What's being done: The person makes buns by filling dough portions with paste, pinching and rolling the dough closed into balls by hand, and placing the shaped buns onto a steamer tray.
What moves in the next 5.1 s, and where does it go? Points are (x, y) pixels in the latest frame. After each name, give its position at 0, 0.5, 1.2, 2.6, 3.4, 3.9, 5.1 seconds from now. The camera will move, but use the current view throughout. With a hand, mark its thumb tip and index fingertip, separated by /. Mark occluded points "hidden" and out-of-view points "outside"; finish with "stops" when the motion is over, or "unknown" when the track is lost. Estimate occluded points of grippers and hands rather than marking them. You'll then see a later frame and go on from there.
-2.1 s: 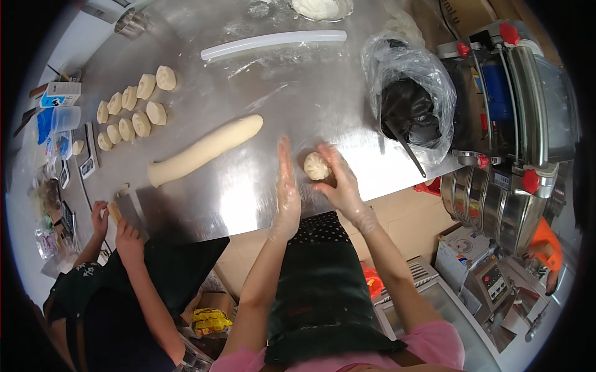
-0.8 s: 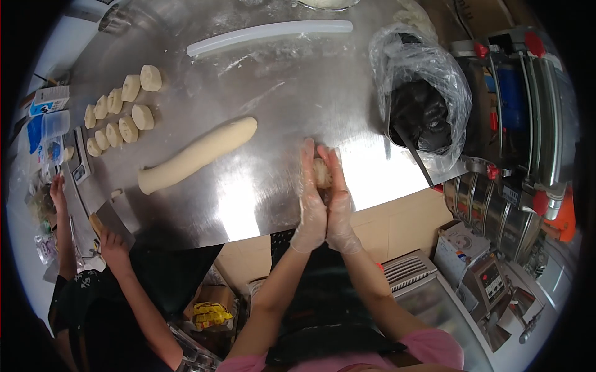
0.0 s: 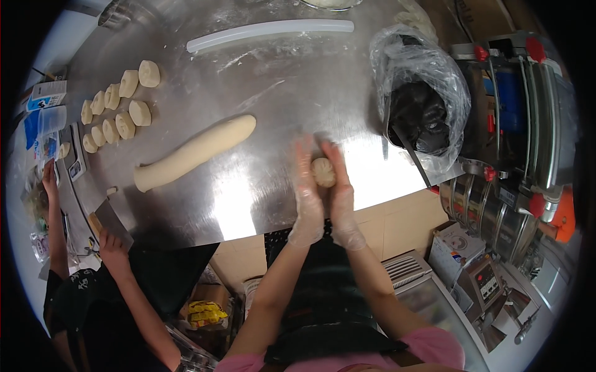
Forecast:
round pleated bun: (323, 172) (329, 176) (398, 219) (520, 225) stops
left hand: (305, 194)/(307, 143) (287, 215)/(286, 159) (376, 196)/(401, 193) (485, 203)/(472, 204) (528, 251)/(532, 146) outside/(553, 244) (482, 315)/(507, 249)
right hand: (351, 184)/(338, 141) (349, 182)/(349, 153) (386, 237)/(402, 206) (519, 226)/(524, 226) (365, 307)/(375, 308) (516, 333)/(567, 251) (519, 309)/(545, 284)

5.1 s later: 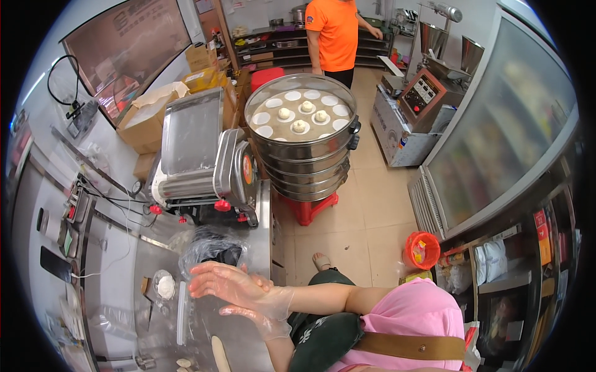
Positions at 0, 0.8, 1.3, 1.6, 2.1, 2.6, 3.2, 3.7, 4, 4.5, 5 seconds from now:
pale bun dough portion: (184, 363) (184, 363) (184, 363) (184, 363) (193, 362) (235, 329) (238, 330) (241, 332) (235, 328) (231, 310) (219, 316)
left hand: (209, 310)/(215, 272) (224, 307)/(234, 274) (238, 332)/(240, 325) (256, 350)/(255, 344) (252, 371)/(252, 364) (232, 356)/(234, 348) (237, 315)/(222, 318) (229, 350)/(225, 349) (239, 329)/(240, 322) (231, 313)/(232, 308) (219, 318)/(220, 307)
right hand: (219, 270)/(192, 271) (211, 287)/(194, 279) (214, 299)/(209, 297) (211, 337)/(203, 335) (200, 360)/(188, 364) (246, 327)/(226, 323) (252, 303)/(242, 297) (241, 330)/(239, 326) (239, 325)/(234, 321) (250, 269)/(241, 266) (243, 261)/(238, 261)

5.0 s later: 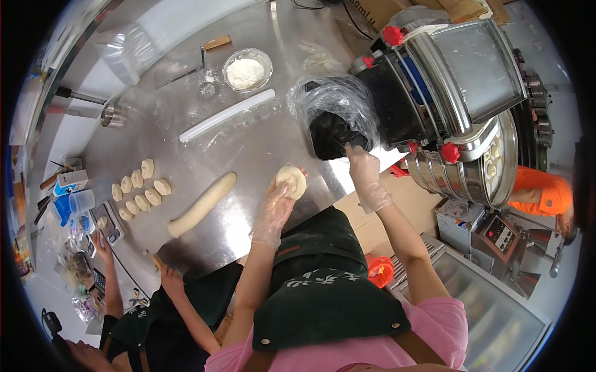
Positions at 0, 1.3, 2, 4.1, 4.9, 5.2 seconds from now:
pale bun dough portion: (291, 182) (320, 165) (296, 165) (276, 173) (280, 169) (294, 161)
flat metal filling spatula: (347, 147) (358, 166) (315, 173) (343, 153) (330, 154) (317, 174)
left hand: (288, 184)/(293, 167) (296, 159)/(312, 148) (287, 159)/(293, 147) (281, 178)/(271, 154) (265, 167)/(277, 155) (274, 156)/(292, 147)
right hand: (355, 156)/(350, 149) (358, 188)/(358, 167) (334, 189)/(323, 176) (356, 164)/(347, 150) (340, 167)/(333, 155) (332, 188)/(319, 175)

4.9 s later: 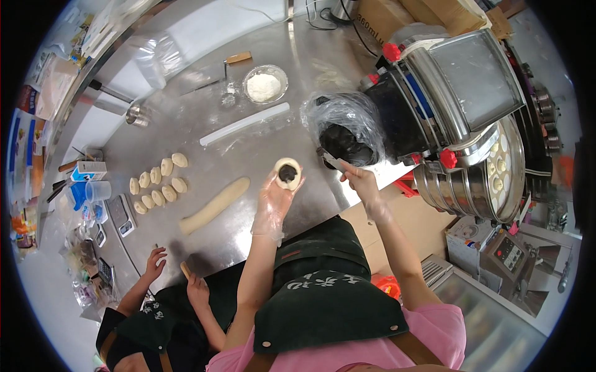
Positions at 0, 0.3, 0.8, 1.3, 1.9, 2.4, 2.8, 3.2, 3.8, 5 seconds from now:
pale bun dough portion: (288, 174) (300, 166) (292, 164) (299, 169) (295, 178) (302, 182) (302, 187) stops
flat metal filling spatula: (335, 164) (320, 178) (316, 180) (323, 178) (330, 166) (347, 178) stops
left hand: (275, 172)/(286, 162) (282, 161)/(300, 154) (297, 167)/(291, 153) (290, 165)/(296, 154) (294, 175)/(295, 164) (298, 181)/(300, 171) (304, 187)/(301, 171) (308, 190)/(303, 174) (305, 197)/(308, 173) (307, 192)/(301, 172)
right hand: (345, 177)/(339, 166) (336, 194)/(323, 180) (331, 197)/(324, 180) (336, 196)/(328, 180) (335, 183)/(335, 166) (314, 194)/(315, 189) (317, 198)/(320, 191) (318, 200)/(324, 193) (320, 200)/(320, 187) (315, 201)/(318, 190)

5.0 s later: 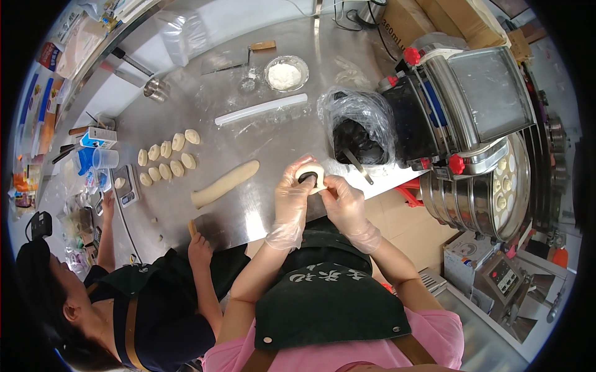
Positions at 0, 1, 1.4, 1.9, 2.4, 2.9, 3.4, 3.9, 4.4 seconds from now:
pale bun dough portion: (310, 177) (300, 176) (298, 178) (297, 176) (296, 172) (300, 175) (301, 176) (303, 179) (313, 193)
left hand: (316, 179)/(312, 159) (302, 178)/(297, 162) (301, 182)/(299, 164) (296, 180)/(300, 160) (297, 176)/(292, 154) (303, 178)/(302, 154) (275, 162)/(303, 156) (282, 155)/(307, 158) (313, 155)/(336, 184)
right hand: (322, 190)/(326, 178) (312, 190)/(314, 182) (309, 189)/(311, 179) (308, 189)/(307, 179) (306, 183)/(306, 178) (308, 184)/(310, 172) (305, 185)/(309, 169) (311, 186)/(310, 173) (332, 199)/(323, 193)

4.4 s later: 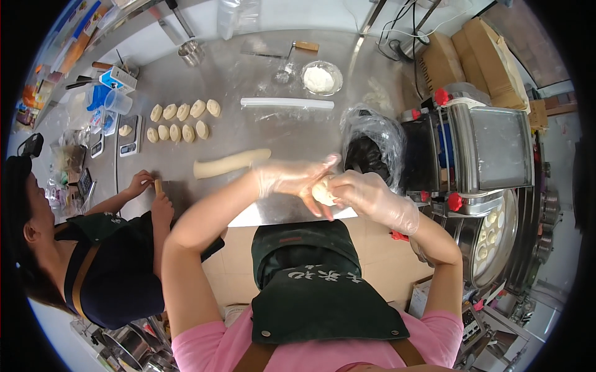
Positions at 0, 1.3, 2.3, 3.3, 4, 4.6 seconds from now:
pale bun dough portion: (324, 191) (324, 191) (300, 193) (296, 188) (300, 187) (305, 192)
left hand: (334, 156)/(345, 190) (302, 181)/(328, 173) (272, 198)/(276, 177) (286, 198)/(288, 178) (286, 197)/(295, 177) (267, 209)/(270, 192)
right hand: (340, 201)/(336, 192) (327, 199)/(331, 187) (294, 207)/(306, 181) (308, 191)/(309, 173) (319, 189)/(310, 174) (305, 203)/(301, 183)

